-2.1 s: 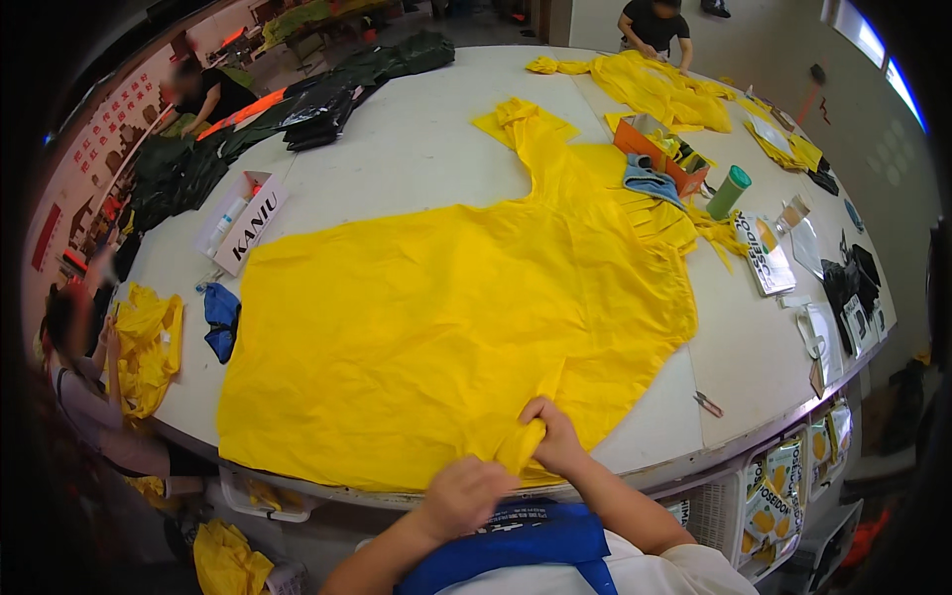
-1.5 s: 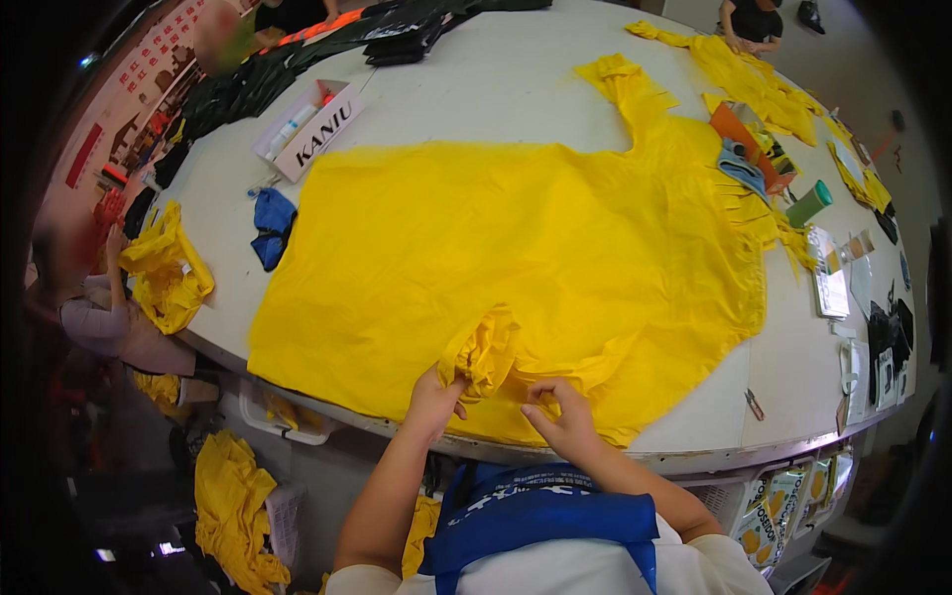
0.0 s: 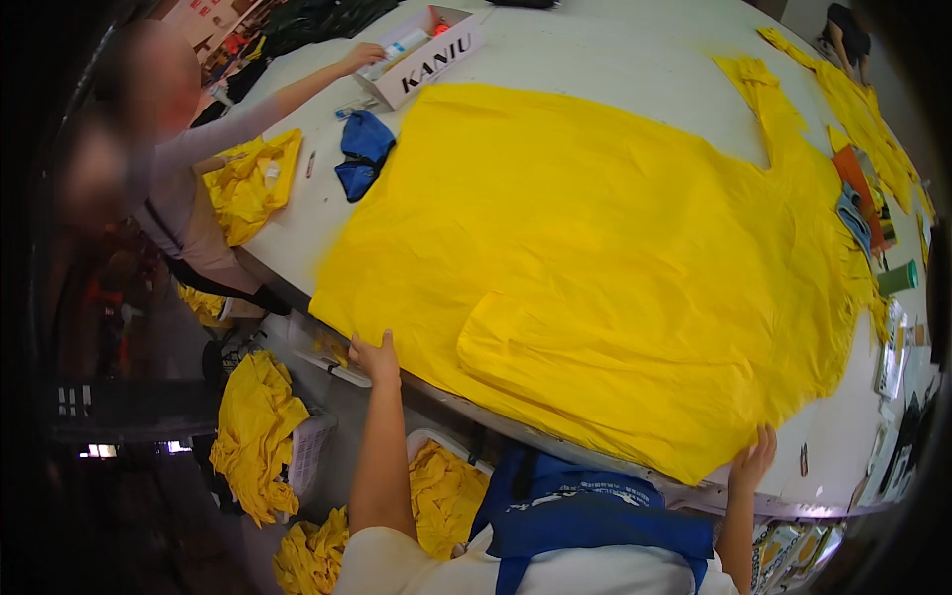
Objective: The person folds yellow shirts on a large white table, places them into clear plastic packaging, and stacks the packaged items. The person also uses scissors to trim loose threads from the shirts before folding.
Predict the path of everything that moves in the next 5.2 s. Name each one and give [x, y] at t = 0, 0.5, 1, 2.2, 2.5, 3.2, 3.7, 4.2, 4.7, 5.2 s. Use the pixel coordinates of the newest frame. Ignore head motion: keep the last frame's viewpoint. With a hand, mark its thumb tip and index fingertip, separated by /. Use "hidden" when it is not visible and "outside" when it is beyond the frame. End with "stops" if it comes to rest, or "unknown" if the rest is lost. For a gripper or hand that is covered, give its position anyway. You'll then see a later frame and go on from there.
yellow long-sleeved garment: [595, 275] [589, 281] [570, 285] [621, 262] [649, 271] [688, 303] [669, 286] [683, 273] [685, 304] [667, 295]
left hand: [387, 331]/[366, 332] [339, 347]/[343, 333] [295, 334]/[294, 317] [543, 279]/[545, 245] [599, 348]/[608, 310] [657, 325]/[668, 290] [752, 288]/[760, 262] [737, 313]/[741, 296] [754, 232]/[742, 232] [737, 218]/[737, 206]
right hand: [742, 446]/[755, 425] [747, 465]/[746, 457] [757, 462]/[758, 453] [772, 316]/[780, 307] [796, 340]/[808, 329] [811, 317]/[818, 309] [805, 165]/[804, 169] [721, 281]/[724, 245] [806, 349]/[807, 343] [808, 368]/[810, 361]

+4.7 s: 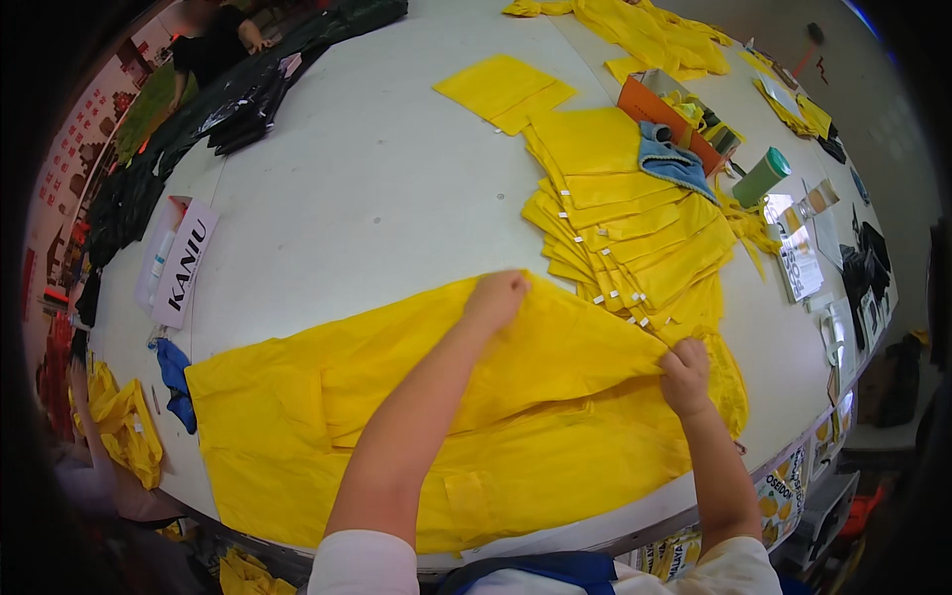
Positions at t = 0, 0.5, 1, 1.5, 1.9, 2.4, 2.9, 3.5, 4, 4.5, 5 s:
yellow long-sleeved garment: [476, 416] [460, 409] [394, 426] [375, 455] [398, 479] [413, 495] [422, 490] [439, 501] [439, 515] [429, 515] [448, 509]
small thread snips: [739, 446] [739, 446] [739, 446] [739, 446] [739, 446] [739, 446] [739, 446] [759, 439] outside outside outside
left hand: [530, 283]/[520, 288] [499, 284]/[495, 269] [309, 411]/[299, 397] [336, 491]/[351, 458] [481, 557]/[464, 523] [459, 539]/[463, 522] [476, 549]/[493, 546] [515, 574]/[508, 551] [518, 578]/[519, 555] [518, 583]/[520, 561] [530, 592]/[535, 560]
right hand: [662, 368]/[659, 364] [683, 372]/[682, 363] [397, 456]/[393, 412] [506, 471]/[500, 418] [493, 506]/[478, 456] [541, 530]/[526, 491] [546, 516]/[530, 520] [746, 442]/[748, 434] [551, 574]/[532, 582] [574, 571]/[581, 563] [558, 582]/[566, 575]

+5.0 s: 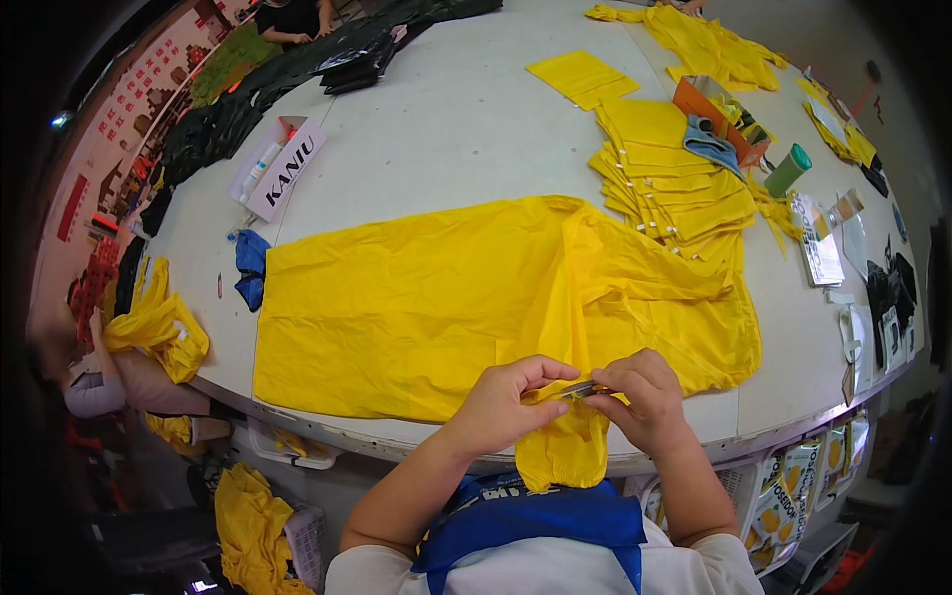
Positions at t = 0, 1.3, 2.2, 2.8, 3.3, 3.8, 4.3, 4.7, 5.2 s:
yellow long-sleeved garment: [513, 302] [475, 314] [489, 309] [445, 301] [446, 308] [414, 323] [494, 349] [520, 354] [462, 356]
small thread snips: [586, 390] [768, 392] stops
left hand: [564, 411]/[572, 378] [556, 450]/[576, 429] [380, 275]/[379, 270] [374, 242]/[368, 249] [379, 236]/[369, 225] [329, 317]/[323, 319] [424, 383]/[416, 349] [427, 385]/[419, 351] [435, 382]/[428, 349]
right hand: [590, 402]/[600, 378] [608, 311]/[593, 305] [571, 236]/[571, 209] [589, 200]/[594, 200] [590, 208]/[590, 194] [665, 302]/[665, 293] [642, 378]/[643, 356] [717, 306]/[706, 291] [552, 406]/[552, 370]

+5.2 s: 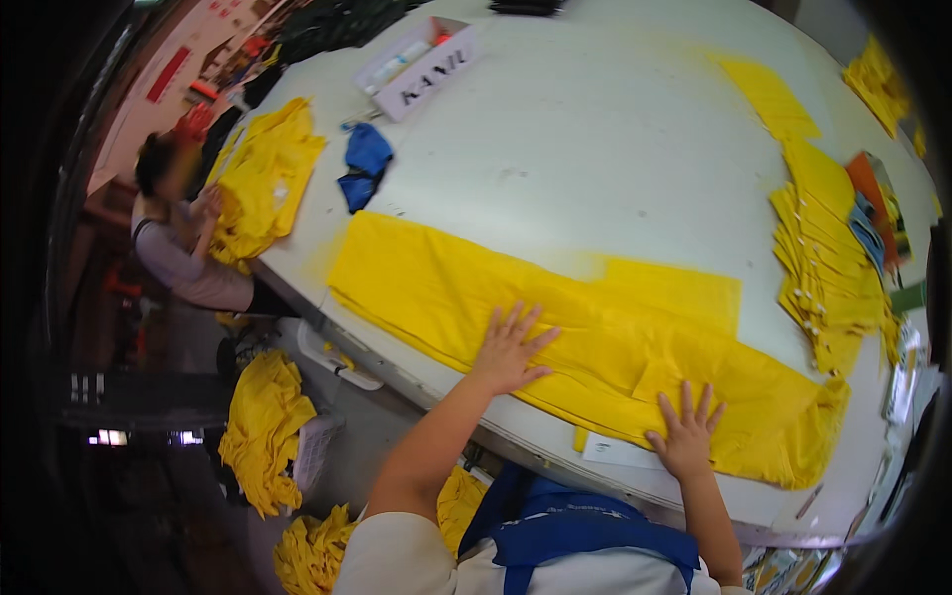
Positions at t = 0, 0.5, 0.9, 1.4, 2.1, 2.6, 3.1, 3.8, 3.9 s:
yellow long-sleeved garment: [588, 350] [569, 335] [554, 346] [755, 383] [742, 398] [731, 401] [733, 403] [738, 404] [743, 403]
left hand: [546, 365]/[554, 328] [389, 304]/[383, 309] [343, 280]/[343, 244] [781, 463]/[812, 452] [594, 417]/[598, 372] [634, 405]/[655, 367] [666, 380]/[681, 344] [613, 362]/[605, 341] [626, 365]/[618, 341]
right hand: [652, 436]/[668, 401] [649, 415]/[671, 377] [559, 418]/[598, 369] [546, 442]/[553, 410] [815, 434]/[816, 439] [814, 445]/[810, 437] [796, 418]/[819, 397] [738, 394]/[751, 370] [740, 393]/[752, 369]

